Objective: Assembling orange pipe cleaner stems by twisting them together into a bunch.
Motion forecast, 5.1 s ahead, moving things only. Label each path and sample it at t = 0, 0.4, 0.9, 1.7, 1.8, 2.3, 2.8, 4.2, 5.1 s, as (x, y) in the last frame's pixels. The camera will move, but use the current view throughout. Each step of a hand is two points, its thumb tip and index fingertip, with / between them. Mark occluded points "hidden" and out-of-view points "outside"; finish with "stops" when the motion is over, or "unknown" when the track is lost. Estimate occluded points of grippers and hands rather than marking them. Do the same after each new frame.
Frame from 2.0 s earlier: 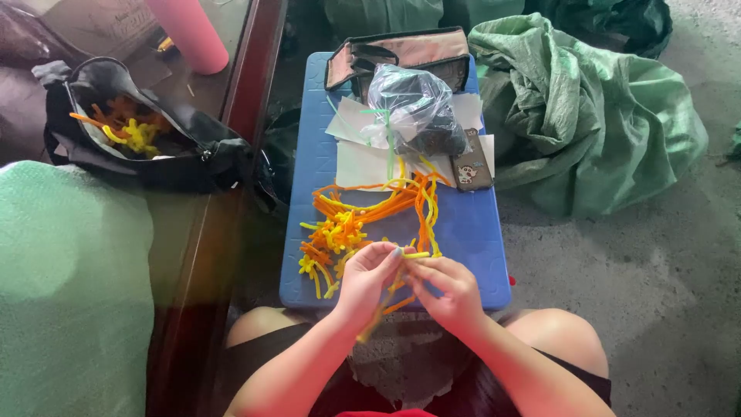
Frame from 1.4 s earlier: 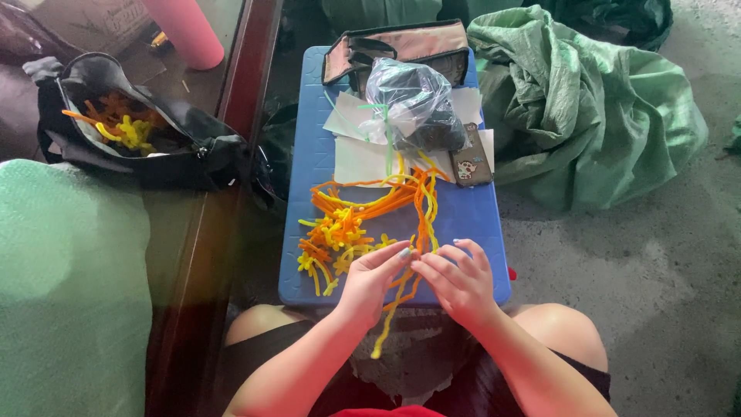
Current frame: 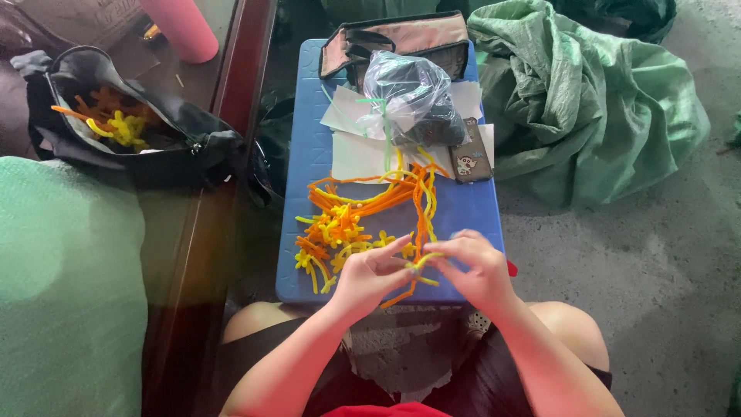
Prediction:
yellow pipe cleaner twisted into a flower: (419, 268) (409, 255) (409, 259) (405, 262) (404, 265) (408, 272) (416, 277) (423, 264) (414, 260)
left hand: (412, 275)/(407, 236) (403, 253)/(392, 229) (406, 255)/(396, 226) (403, 254)/(394, 235) (399, 254)/(389, 235) (402, 261)/(394, 242) (416, 272)/(423, 266) (413, 264)/(414, 257) (408, 254)/(409, 252)
right hand: (427, 259)/(426, 250) (412, 265)/(412, 253) (409, 270)/(411, 259) (422, 260)/(413, 256) (422, 267)/(409, 257) (429, 270)/(413, 266) (433, 284)/(422, 282) (433, 255)/(426, 253) (419, 258)/(420, 260)

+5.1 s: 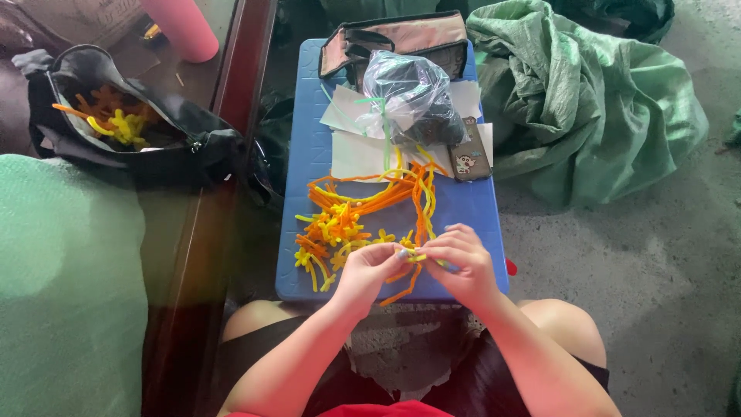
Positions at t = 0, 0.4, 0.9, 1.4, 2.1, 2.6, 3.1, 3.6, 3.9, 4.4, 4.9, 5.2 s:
left hand: (408, 252)/(410, 249) (400, 247)/(402, 246) (406, 248)/(410, 249) (405, 251)/(407, 250) (406, 253)/(411, 253) (407, 255)/(410, 254) (408, 261)/(413, 269) (408, 259)/(408, 257) (398, 253)/(397, 248) (407, 255)/(408, 263) (401, 257)/(401, 260) (400, 250)/(405, 249)
right hand: (419, 255)/(420, 257) (405, 264)/(405, 261) (421, 258)/(419, 250) (426, 268)/(413, 261) (408, 260)/(408, 261) (411, 263)/(415, 255) (414, 259)/(408, 257) (426, 257)/(429, 231) (433, 253)/(421, 248) (431, 263)/(422, 260) (411, 260)/(412, 266) (421, 262)/(416, 253)

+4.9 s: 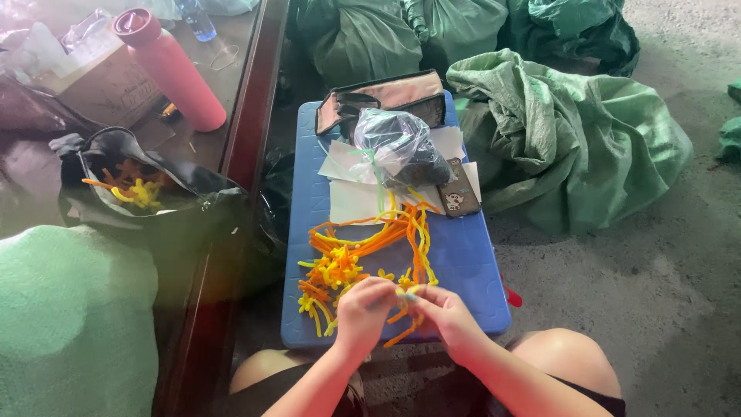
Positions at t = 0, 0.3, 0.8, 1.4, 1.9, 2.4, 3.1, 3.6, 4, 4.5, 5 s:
left hand: (398, 295)/(398, 298) (396, 288)/(402, 287) (401, 294)/(401, 295) (396, 287)/(396, 289) (399, 289)/(401, 288) (403, 292)/(406, 300) (403, 292)/(401, 290) (411, 300)/(408, 291) stops
right hand: (408, 297)/(410, 304) (415, 298)/(409, 290) (411, 300)/(410, 303) (409, 300)/(407, 285) (411, 303)/(405, 295) (414, 304)/(410, 297) (412, 302)/(406, 298) (417, 296)/(411, 294) (415, 297)/(409, 278) (416, 293)/(414, 289) (420, 293)/(418, 295)

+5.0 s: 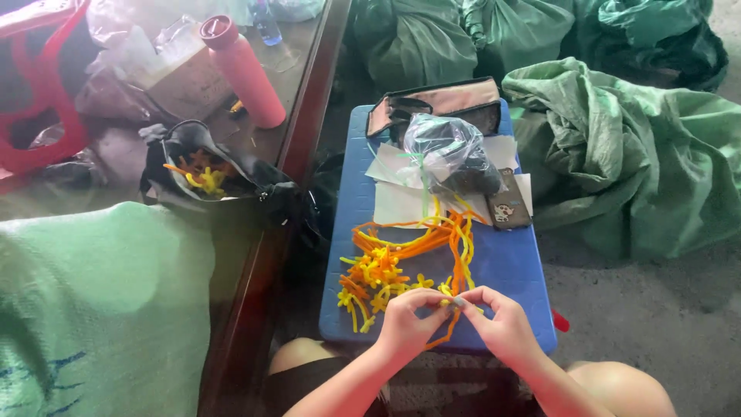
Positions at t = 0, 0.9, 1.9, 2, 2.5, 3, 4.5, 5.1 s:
yellow pipe cleaner twisted into a flower: (447, 302) (450, 300) (450, 300) (450, 300) (446, 287) (450, 287) (453, 289) (492, 263)
left hand: (451, 308)/(452, 303) (452, 319)/(452, 290) (451, 311)/(449, 304) (451, 311)/(452, 304) (434, 283)/(445, 284) (446, 295)/(448, 284) (447, 301)/(448, 291) (397, 264)/(393, 251)
right hand: (461, 303)/(458, 305) (456, 316)/(454, 310) (460, 300)/(459, 303) (458, 302)/(456, 304) (470, 287)/(463, 275) (461, 293)/(462, 286) (458, 297)/(460, 293) (503, 272)/(501, 269)

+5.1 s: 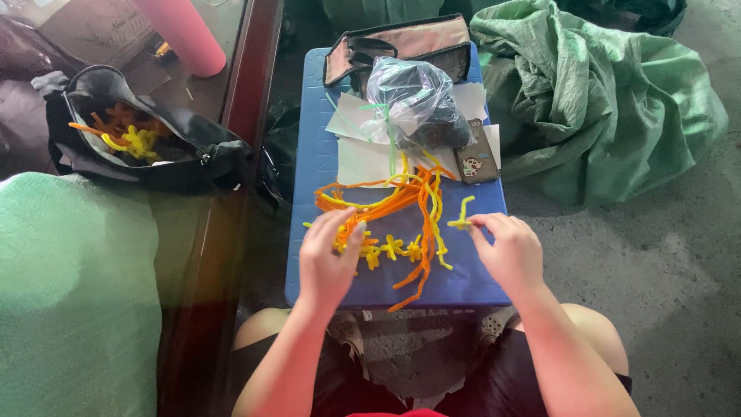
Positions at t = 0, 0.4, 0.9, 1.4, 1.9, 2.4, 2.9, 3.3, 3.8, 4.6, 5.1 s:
yellow pipe cleaner twisted into a flower: (462, 220) (438, 228) (397, 245) (401, 242) (401, 245) (396, 246) (392, 245) (351, 216) (357, 220) (367, 227) (365, 250)
bunch of yellow and orange pipe cleaner flowers: (347, 239) (347, 239) (349, 235) (355, 233) (343, 225) (321, 217) (296, 206) (300, 206) (303, 206) stops
left hand: (364, 228)/(359, 214) (361, 287)/(337, 206) (364, 271)/(365, 230) (362, 245)/(364, 226) (348, 246)/(337, 215) (337, 227)/(321, 201) (312, 216)/(291, 193) (308, 222)/(292, 189) (308, 220)/(291, 190) (311, 221)/(292, 192) (314, 223)/(296, 192)
right hand: (473, 228)/(471, 225) (450, 233)/(448, 228) (403, 256)/(393, 239) (410, 255)/(405, 238) (415, 255)/(403, 237) (392, 261)/(379, 240) (390, 247)/(389, 233) (348, 224)/(348, 210) (336, 239)/(327, 224) (364, 230)/(357, 216) (363, 256)/(361, 250)

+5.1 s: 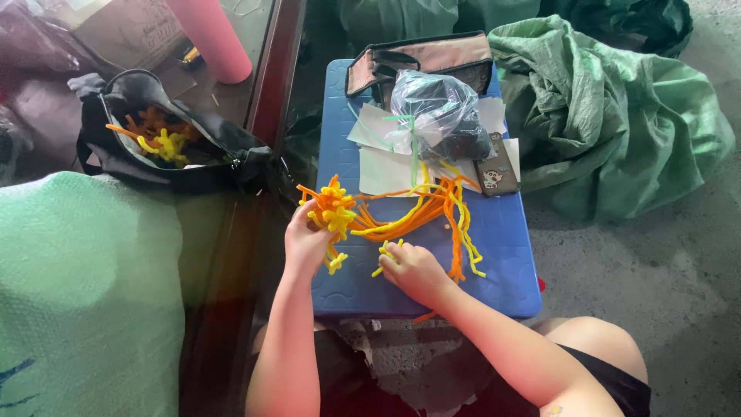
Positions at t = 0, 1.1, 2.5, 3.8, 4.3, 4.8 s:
yellow pipe cleaner twisted into a flower: (386, 257) (429, 241) (388, 183) hidden hidden hidden
bunch of yellow and orange pipe cleaner flowers: (332, 212) (377, 154) (379, 170) stops
bundle of long orange and yellow pipe cleaners: (435, 204) (435, 204) (410, 218) (440, 225) (434, 244) (413, 239)
left hand: (340, 229)/(322, 199) (400, 169)/(388, 149) (366, 212)/(360, 198) (418, 251)/(409, 221) (421, 281)/(419, 252) (338, 246)/(331, 204)
right hand: (383, 263)/(382, 258) (418, 252)/(421, 245) (400, 189)/(386, 165) (463, 256)/(454, 252) (447, 252)/(436, 251) (417, 239)/(409, 215)

